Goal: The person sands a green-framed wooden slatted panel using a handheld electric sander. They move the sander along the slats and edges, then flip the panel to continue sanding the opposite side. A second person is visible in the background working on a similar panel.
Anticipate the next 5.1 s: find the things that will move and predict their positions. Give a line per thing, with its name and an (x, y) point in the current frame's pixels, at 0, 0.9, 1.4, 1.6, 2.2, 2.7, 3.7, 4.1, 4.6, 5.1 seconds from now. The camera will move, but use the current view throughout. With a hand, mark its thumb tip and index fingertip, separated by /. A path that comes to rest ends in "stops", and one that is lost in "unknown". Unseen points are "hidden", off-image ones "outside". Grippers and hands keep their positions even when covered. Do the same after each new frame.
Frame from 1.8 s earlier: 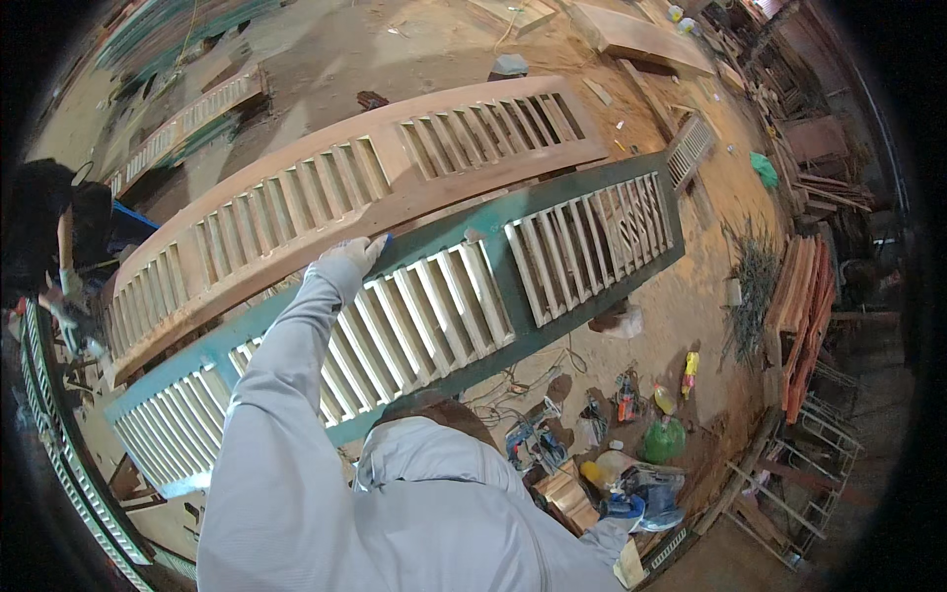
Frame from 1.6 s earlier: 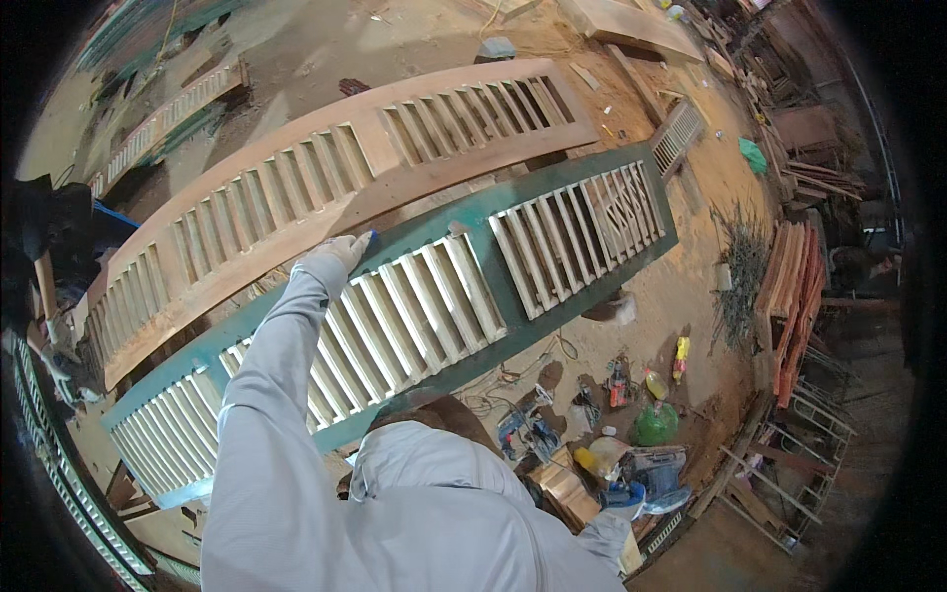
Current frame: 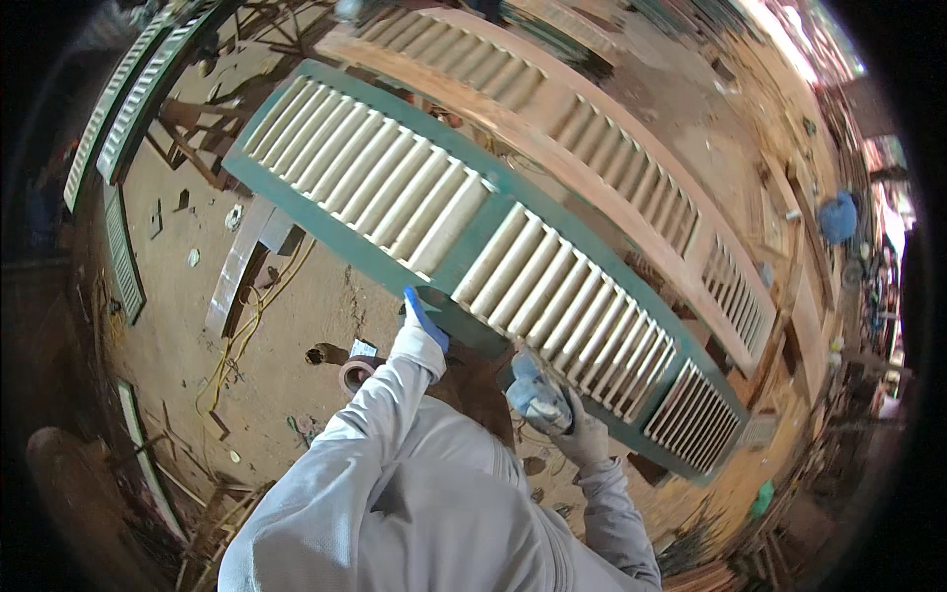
blue handheld electric sander: (539, 397) (379, 280) (270, 191) (233, 167) (280, 201) (349, 253) (283, 196) (391, 281) (293, 200) (265, 188)
green-framed slatted wooden panel: (515, 272) (490, 236) stops
left hand: (401, 288)/(428, 288) (367, 229)/(367, 228) (253, 149)/(255, 151) (217, 128)/(220, 129) (263, 155)/(266, 159) (328, 197)/(328, 204) (256, 149)/(259, 153) (365, 217)/(365, 225) (260, 147)/(264, 154) (233, 139)/(237, 141)
right hand: (543, 427)/(570, 387) (391, 308)/(410, 268) (278, 226)/(303, 193) (233, 194)/(258, 169) (277, 230)/(304, 201) (349, 284)/(365, 242) (282, 226)/(305, 203) (401, 307)/(414, 268) (297, 230)/(315, 203) (279, 215)/(291, 200)

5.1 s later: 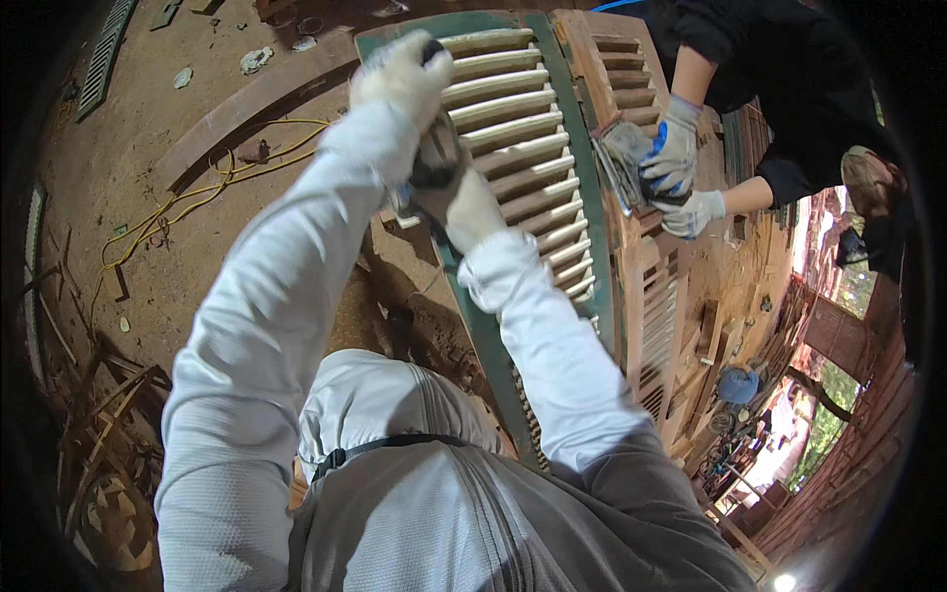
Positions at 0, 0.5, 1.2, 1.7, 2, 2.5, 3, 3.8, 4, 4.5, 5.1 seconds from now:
blue handheld electric sander: (426, 145) (503, 375) (419, 102) (509, 375) (493, 377) (493, 374) (494, 369) (409, 124) (381, 48) (409, 121) (488, 363)
left hand: (452, 56)/(438, 52) (543, 363)/(540, 349) (442, 32)/(433, 28) (539, 357)/(535, 347) (537, 414)/(529, 408) (532, 417)/(529, 409) (535, 410)/(532, 396) (447, 96)/(445, 84) (415, 14)/(414, 5) (444, 84)/(434, 74) (530, 382)/(521, 370)
right hand: (416, 188)/(429, 170) (486, 407)/(517, 364) (410, 154)/(430, 148) (485, 395)/(505, 359) (499, 424)/(506, 401) (495, 422)/(498, 400) (495, 412)/(503, 392) (388, 147)/(429, 116) (355, 74)/(405, 52) (386, 141)/(431, 111) (474, 384)/(500, 353)

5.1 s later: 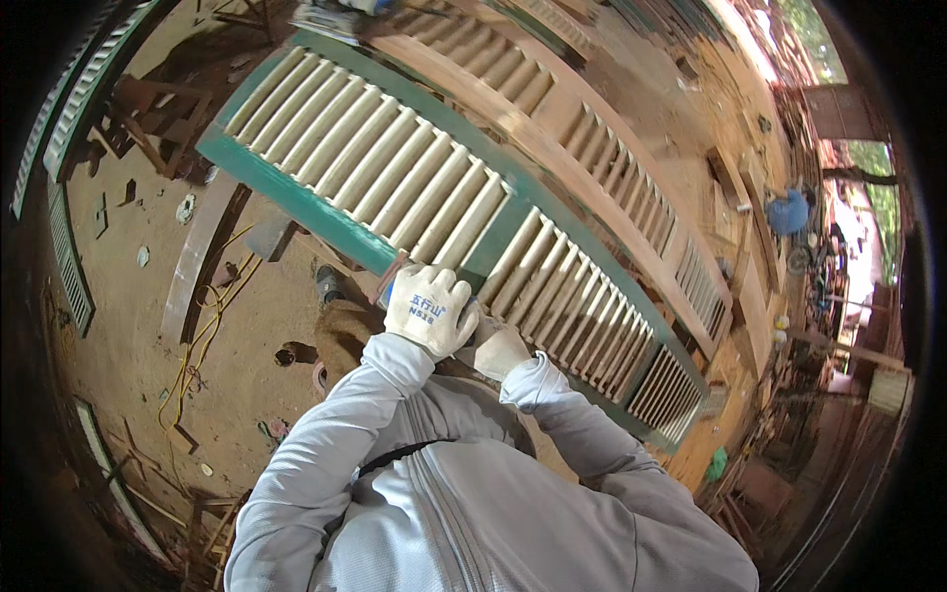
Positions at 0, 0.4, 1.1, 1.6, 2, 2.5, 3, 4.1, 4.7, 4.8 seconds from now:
blue handheld electric sander: (436, 314) (411, 305) (453, 321) (487, 261) (527, 204) (462, 306) (480, 276) (484, 283) (495, 272) (479, 284)
left hand: (473, 305)/(458, 298) (433, 290)/(422, 283) (485, 378)/(487, 361) (537, 267)/(532, 251) (568, 203)/(561, 187) (499, 338)/(492, 322) (534, 300)/(522, 289) (532, 291)/(531, 275) (531, 268)/(535, 227) (505, 286)/(505, 234)
right hand: (449, 343)/(462, 301) (415, 334)/(431, 288) (420, 381)/(438, 371) (456, 274)/(492, 274) (496, 198)/(530, 209) (412, 348)/(438, 341) (436, 307)/(462, 302) (448, 303)/(470, 299) (450, 286)/(489, 282) (433, 311)/(477, 303)

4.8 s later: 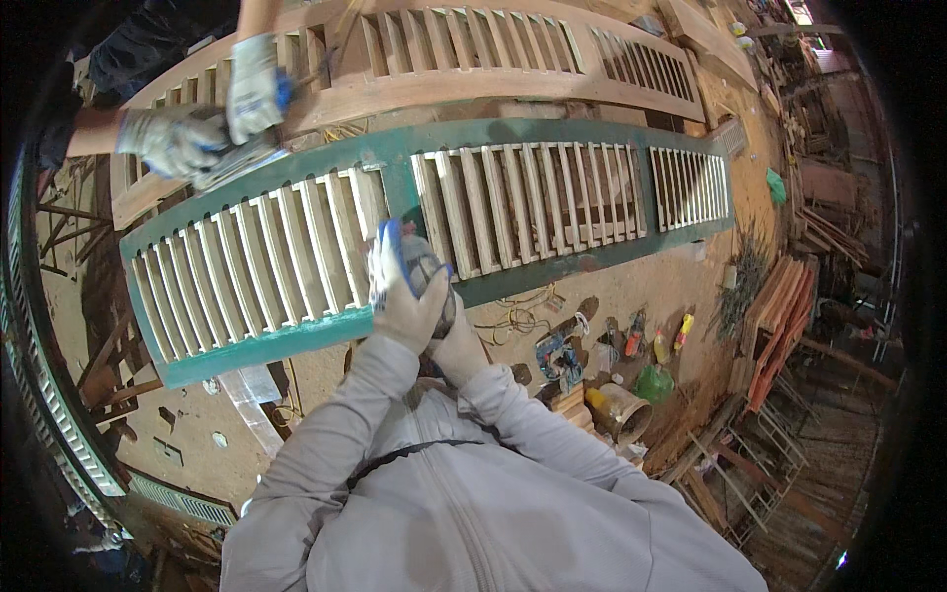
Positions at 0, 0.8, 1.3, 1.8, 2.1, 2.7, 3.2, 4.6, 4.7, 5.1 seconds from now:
blue handheld electric sander: (422, 274) (406, 260) (396, 222) (377, 154) (399, 263) (395, 278) (389, 146) (396, 170) (382, 124) (430, 287)
left hand: (439, 264)/(399, 220) (412, 243)/(375, 205) (395, 200)/(365, 173) (365, 116)/(345, 100) (400, 240)/(369, 208) (389, 252)/(356, 221) (381, 105)/(366, 90) (385, 130)/(362, 114) (367, 85)/(346, 77) (432, 278)/(396, 242)
right hand: (411, 326)/(440, 278) (395, 307)/(426, 266) (378, 272)/(408, 239) (361, 202)/(392, 175) (390, 309)/(422, 265) (401, 323)/(426, 274) (377, 193)/(402, 164) (374, 207)/(398, 176) (370, 172)/(397, 149) (416, 335)/(446, 292)

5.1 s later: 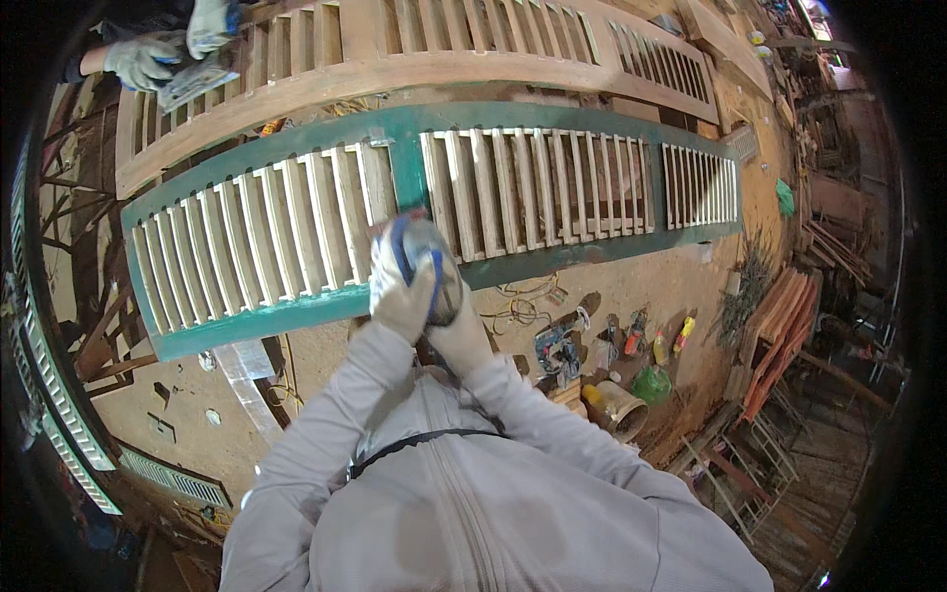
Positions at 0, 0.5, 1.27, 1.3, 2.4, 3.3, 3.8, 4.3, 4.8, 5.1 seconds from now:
blue handheld electric sander: (429, 266) (421, 161) (385, 108) (383, 108) (273, 144) (275, 141) (386, 116) (328, 125) (211, 176) (167, 200)
green-framed slatted wooden panel: (463, 197) (463, 197) (449, 212) (446, 211) (469, 216) stops
left hand: (431, 256)/(396, 219) (452, 156)/(435, 108) (269, 325)/(273, 331) (266, 326)/(276, 324) (206, 246)/(203, 238) (247, 95)/(251, 105) (374, 57)/(358, 75) (306, 72)/(293, 86) (171, 135)/(170, 145) (128, 177)/(128, 182)
right hand: (412, 316)/(446, 273) (430, 169)/(430, 124) (431, 113)/(443, 79) (429, 114)/(442, 79) (311, 136)/(326, 108) (293, 153)/(292, 116) (397, 122)/(400, 99) (354, 112)/(353, 100) (240, 139)/(243, 139) (189, 169)/(194, 170)

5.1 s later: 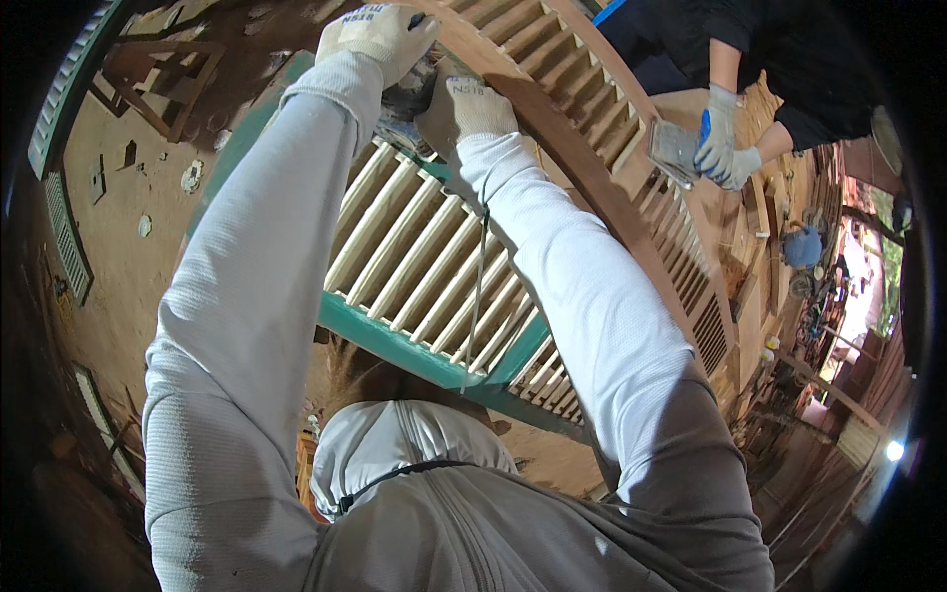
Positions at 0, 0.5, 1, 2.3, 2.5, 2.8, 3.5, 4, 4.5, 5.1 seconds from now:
blue handheld electric sander: (408, 86) (317, 36) (306, 38) (524, 184) (475, 146) (391, 85) (365, 55) (488, 163) (565, 239) (498, 181)
left hand: (429, 27)/(410, 22) outside outside (583, 161)/(562, 154) (508, 101)/(487, 99) (394, 20)/(382, 19) outside (507, 102)/(487, 87) (615, 230)/(597, 217) (528, 128)/(506, 118)
right hand: (451, 95)/(446, 96) (361, 22)/(355, 19) (326, 34)/(340, 15) (536, 225)/(553, 193) (480, 178)/(496, 160) (409, 106)/(425, 88) (410, 64)/(408, 57) (518, 182)/(517, 165) (577, 269)/(592, 261) (535, 197)/(533, 197)

